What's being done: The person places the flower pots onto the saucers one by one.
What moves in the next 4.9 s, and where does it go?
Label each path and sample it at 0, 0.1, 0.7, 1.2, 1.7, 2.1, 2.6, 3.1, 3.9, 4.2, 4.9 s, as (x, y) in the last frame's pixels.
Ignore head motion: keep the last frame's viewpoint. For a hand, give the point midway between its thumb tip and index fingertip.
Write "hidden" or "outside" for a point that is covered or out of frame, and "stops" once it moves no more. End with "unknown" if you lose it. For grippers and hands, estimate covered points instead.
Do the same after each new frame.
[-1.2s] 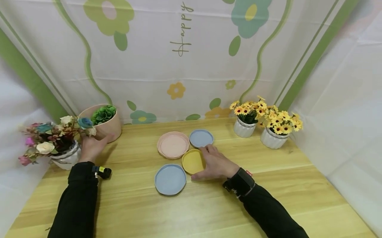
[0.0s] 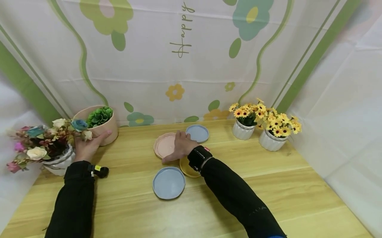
pink pot with green plant: (98, 126) (97, 126) (97, 126) (102, 127) (115, 130) (134, 134) (151, 145) (166, 152) (194, 162) (196, 165) (192, 166)
pink saucer: (169, 146) (169, 146) (172, 156) (177, 167) (185, 175) (187, 178) (188, 178) (188, 178) (195, 189) stops
yellow saucer: (193, 165) (193, 165) (201, 171) (211, 180) (221, 187) (225, 185) stops
large blue saucer: (169, 183) (169, 183) (170, 193) (169, 204) (170, 215) (179, 223) stops
left hand: (91, 126) (90, 126) (91, 126) (94, 131) (106, 130) (126, 135) (142, 145) (155, 152) (180, 162) (183, 165) (182, 168)
right hand: (170, 146) (169, 146) (173, 159) (180, 171) (187, 180) (190, 182) (190, 182) (191, 180) (196, 164) (198, 170) (196, 169)

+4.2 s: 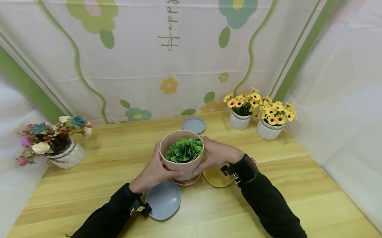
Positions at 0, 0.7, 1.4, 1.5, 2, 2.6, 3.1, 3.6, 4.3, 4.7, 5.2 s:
pink pot with green plant: (182, 155) (180, 156) (167, 143) (164, 141) (156, 131) (150, 119) stops
pink saucer: (186, 178) (182, 178) (170, 165) (167, 162) (160, 150) (153, 136) stops
yellow saucer: (218, 173) (218, 173) (218, 173) (218, 173) (218, 173) (218, 173) (218, 173) (218, 173) (215, 173) (213, 173) (194, 169)
left hand: (174, 156) (172, 158) (161, 145) (158, 142) (150, 131) (144, 120) (142, 117) (122, 130) (61, 159) (55, 149) (54, 145)
right hand: (188, 160) (187, 159) (174, 146) (172, 143) (163, 134) (159, 120) (167, 123) (199, 139) (218, 170) (214, 173) (194, 170)

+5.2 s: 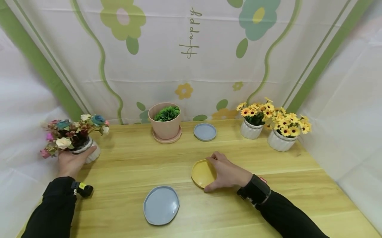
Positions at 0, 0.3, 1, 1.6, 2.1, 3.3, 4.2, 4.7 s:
yellow saucer: (206, 174) (196, 169) (193, 167) (193, 166) (193, 166) (193, 167) (193, 170) (192, 171)
white pot with multicolored roses: (80, 142) (79, 142) (92, 146) (123, 147) (149, 148) (169, 150) (189, 150) (199, 154)
left hand: (74, 141) (75, 141) (89, 145) (123, 145) (151, 148) (172, 150) (191, 149) (200, 155)
right hand: (205, 174) (195, 170) (193, 168) (192, 166) (192, 166) (193, 169) (192, 161) unknown

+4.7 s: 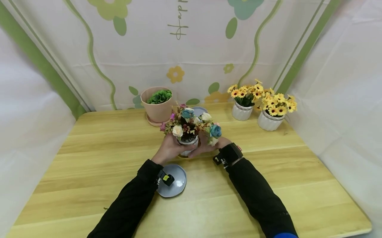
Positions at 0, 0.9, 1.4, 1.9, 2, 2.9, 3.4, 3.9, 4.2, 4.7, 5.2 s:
yellow saucer: (184, 151) (183, 152) (171, 150) (152, 147) (148, 147) (134, 136) (132, 135) stops
white pot with multicolored roses: (189, 134) (183, 133) (170, 131) (149, 128) (144, 127) (130, 117) stops
left hand: (190, 136) (186, 135) (172, 131) (150, 129) (147, 128) (133, 119) (129, 118) (121, 129) (136, 153) (166, 177) (172, 183)

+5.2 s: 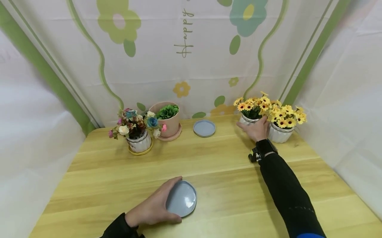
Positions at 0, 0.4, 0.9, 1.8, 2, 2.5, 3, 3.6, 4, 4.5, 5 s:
large blue saucer: (180, 199) (180, 199) (180, 198) (183, 193) (184, 190) (189, 183) (192, 181) (192, 181) (189, 184) (191, 189) (191, 189)
white pot with yellow daisies: (251, 114) (250, 114) (243, 121) (227, 135) (222, 139) (216, 149) (214, 153) (206, 148) (191, 162) (188, 168) (189, 167)
left hand: (181, 199) (182, 200) (181, 199) (184, 193) (186, 190) (190, 183) (193, 181) (192, 180) (189, 176) (189, 176) (192, 174)

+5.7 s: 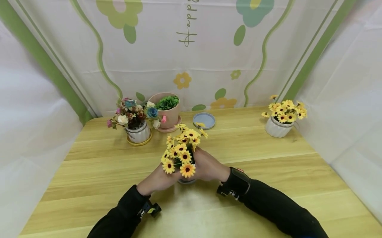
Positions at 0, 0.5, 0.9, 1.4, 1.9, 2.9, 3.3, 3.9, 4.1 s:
large blue saucer: (187, 178) (173, 167) (163, 160) (154, 153) (151, 147) stops
white pot with yellow daisies: (184, 155) (168, 144) (157, 136) (148, 130) stops
left hand: (187, 162) (171, 151) (153, 144) (143, 138) (139, 133) (141, 134) (145, 150) (183, 131) (191, 124)
right hand: (177, 164) (163, 155) (155, 146) (151, 138) (146, 130) (152, 132) (190, 141) (272, 132) (286, 129)

